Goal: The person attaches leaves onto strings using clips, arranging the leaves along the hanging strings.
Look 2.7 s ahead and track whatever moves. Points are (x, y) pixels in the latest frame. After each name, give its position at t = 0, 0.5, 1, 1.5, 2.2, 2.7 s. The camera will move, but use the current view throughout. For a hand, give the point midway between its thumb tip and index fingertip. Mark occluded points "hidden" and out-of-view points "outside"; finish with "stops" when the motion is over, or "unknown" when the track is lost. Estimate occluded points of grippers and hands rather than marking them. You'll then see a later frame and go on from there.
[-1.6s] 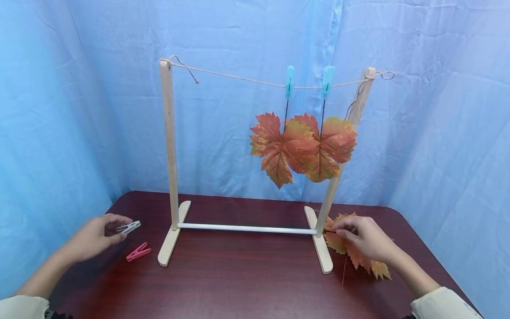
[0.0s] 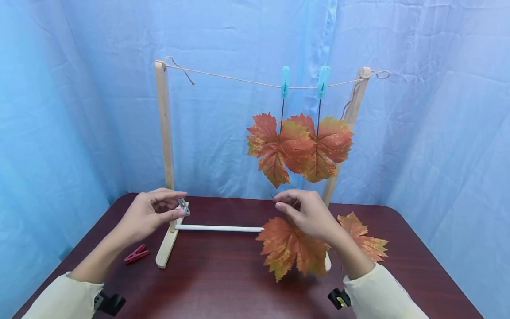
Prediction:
gray clothespin: (183, 207) (195, 189) (205, 161) (210, 134) (218, 108) (233, 90)
orange maple leaf: (292, 246) (266, 229) (255, 217) (251, 205) (250, 197) (250, 190)
left hand: (192, 203) (204, 184) (214, 156) (218, 125) (227, 99) (242, 80)
right hand: (278, 204) (263, 190) (255, 173) (250, 161) (248, 152) (249, 145)

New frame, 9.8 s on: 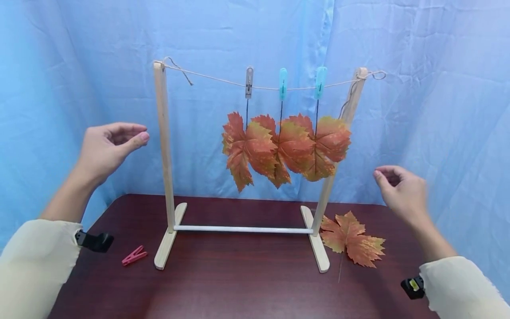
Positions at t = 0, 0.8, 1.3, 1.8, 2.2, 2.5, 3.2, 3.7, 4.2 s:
red clothespin: (135, 256) (135, 256) (135, 256) (136, 255) (137, 254) (136, 254) (138, 253) (140, 250) (142, 245)
orange maple leaf: (351, 238) (351, 238) (351, 238) (347, 231) (348, 231) (348, 231) (352, 251) (332, 265) (306, 259)
left hand: (155, 135) (152, 202) (148, 235) (145, 249) (145, 252) (144, 254) (149, 253) (154, 250) (155, 237)
right hand: (377, 171) (347, 227) (343, 256) (344, 261) (344, 261) (340, 255) (326, 245) (305, 241) (286, 227)

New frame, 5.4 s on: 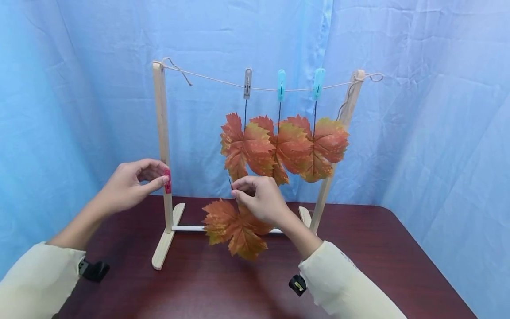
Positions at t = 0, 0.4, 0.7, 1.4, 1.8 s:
red clothespin: (167, 181) (175, 161) (179, 148) (188, 112) (195, 95)
orange maple leaf: (237, 228) (228, 217) (229, 211) (222, 196) (220, 189)
left hand: (174, 176) (181, 158) (185, 144) (194, 106) (201, 88)
right hand: (236, 191) (233, 180) (234, 174) (226, 157) (222, 150)

